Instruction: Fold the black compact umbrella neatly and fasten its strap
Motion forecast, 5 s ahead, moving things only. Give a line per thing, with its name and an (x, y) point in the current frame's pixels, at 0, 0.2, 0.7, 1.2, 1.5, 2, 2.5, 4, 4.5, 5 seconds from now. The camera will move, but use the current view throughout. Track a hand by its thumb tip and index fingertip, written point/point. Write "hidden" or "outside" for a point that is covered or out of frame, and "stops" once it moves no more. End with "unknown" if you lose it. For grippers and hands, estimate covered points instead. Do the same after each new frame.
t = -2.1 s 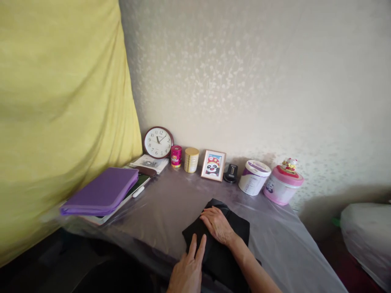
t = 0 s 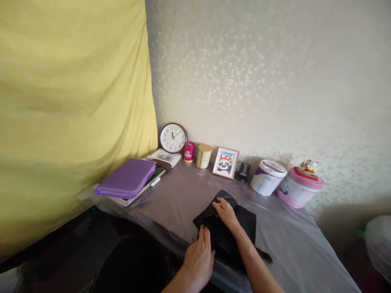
black compact umbrella: (224, 227) (223, 230) (224, 227) (224, 225) (225, 222) (224, 221) (224, 230) (226, 219) (222, 224) (224, 222)
left hand: (209, 251)/(208, 227) (208, 256)/(212, 230) (203, 262)/(217, 226) (201, 258)/(215, 229) (201, 255)/(213, 232) (199, 256)/(214, 232) (201, 254)/(212, 227) unknown
right hand: (214, 202)/(213, 199) (212, 203)/(210, 202) (212, 205)/(209, 204) (221, 216)/(215, 214) (215, 223)/(207, 221) (207, 220)/(205, 225) (224, 194)/(223, 199) (206, 212)/(202, 212) (219, 196)/(217, 201) (212, 208)/(207, 212)

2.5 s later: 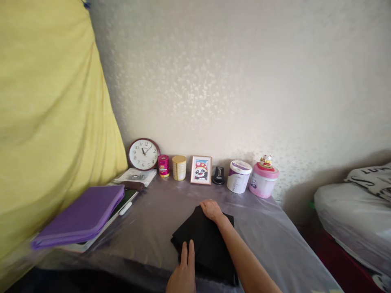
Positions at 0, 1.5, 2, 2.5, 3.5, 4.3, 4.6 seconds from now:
black compact umbrella: (205, 240) (204, 229) (203, 235) (203, 233) (204, 236) stops
right hand: (201, 203)/(201, 208) (183, 228)/(179, 229) (196, 205)/(196, 211) (189, 221)/(186, 227) (235, 246)/(225, 234) (221, 222)/(216, 220) (195, 209)/(191, 209)

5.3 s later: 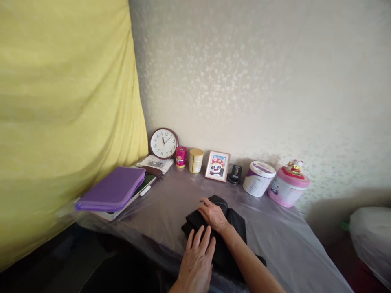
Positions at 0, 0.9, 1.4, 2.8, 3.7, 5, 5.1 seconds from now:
black compact umbrella: (215, 233) (214, 231) (215, 232) (213, 229) stops
left hand: (209, 262)/(215, 239) (200, 262)/(205, 234) (201, 262)/(204, 233) (198, 263)/(202, 232) (207, 256)/(209, 240) (199, 258)/(205, 228) (198, 256)/(205, 228)
right hand: (200, 209)/(198, 210) (205, 222)/(200, 223) (218, 195)/(216, 198) (235, 223)/(226, 219) (199, 212)/(196, 212) (213, 197)/(210, 197) (208, 211)/(203, 211)

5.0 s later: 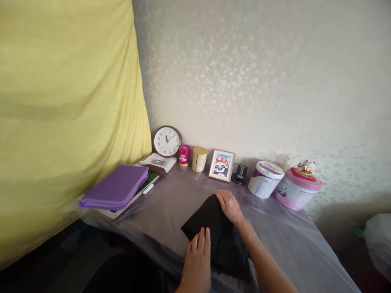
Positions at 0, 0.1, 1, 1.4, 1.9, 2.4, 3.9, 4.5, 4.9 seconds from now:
black compact umbrella: (215, 231) (215, 231) (216, 229) (216, 228) (215, 230) (211, 229) (210, 226) (207, 229) (206, 230)
right hand: (217, 199)/(214, 198) (212, 213)/(206, 212) (247, 225)/(243, 227) (241, 219)/(238, 226) (234, 204)/(230, 208) (213, 197)/(214, 196) (216, 196)/(213, 193) (204, 204)/(201, 202) (213, 215)/(207, 204)

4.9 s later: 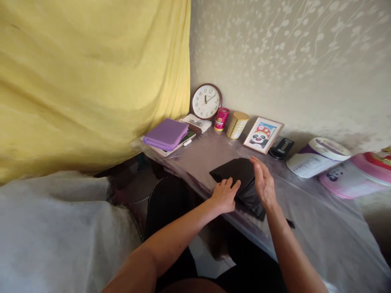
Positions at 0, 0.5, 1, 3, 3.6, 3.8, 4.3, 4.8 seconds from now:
black compact umbrella: (241, 183) (247, 188) (247, 187) (257, 187) (259, 194) (259, 194) (257, 193) (257, 197)
right hand: (258, 169)/(250, 160) (216, 205)/(200, 198) (280, 196)/(266, 192) (261, 196)/(259, 198) (283, 198)/(277, 183) (286, 197)/(279, 186) (269, 192)/(265, 184) unknown

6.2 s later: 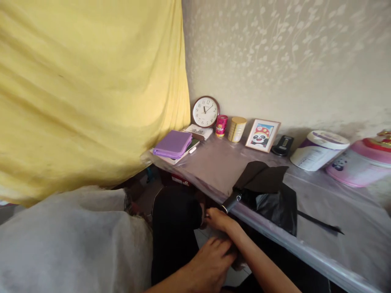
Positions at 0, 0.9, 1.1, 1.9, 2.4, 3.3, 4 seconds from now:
black compact umbrella: (263, 193) (264, 190) (262, 187) (259, 183) (260, 184) (262, 191) (263, 184)
left hand: (230, 264)/(241, 250) (241, 202)/(243, 179) (241, 200)/(243, 178) (243, 199)/(243, 184) (243, 199)/(248, 184) (239, 201)/(246, 185) (238, 200)/(245, 180)
right hand: (197, 213)/(197, 213) (279, 183)/(278, 170) (274, 175)/(268, 169) (239, 164)/(236, 165) (241, 163)/(239, 166) (290, 173)/(284, 178) (301, 185)/(283, 176)

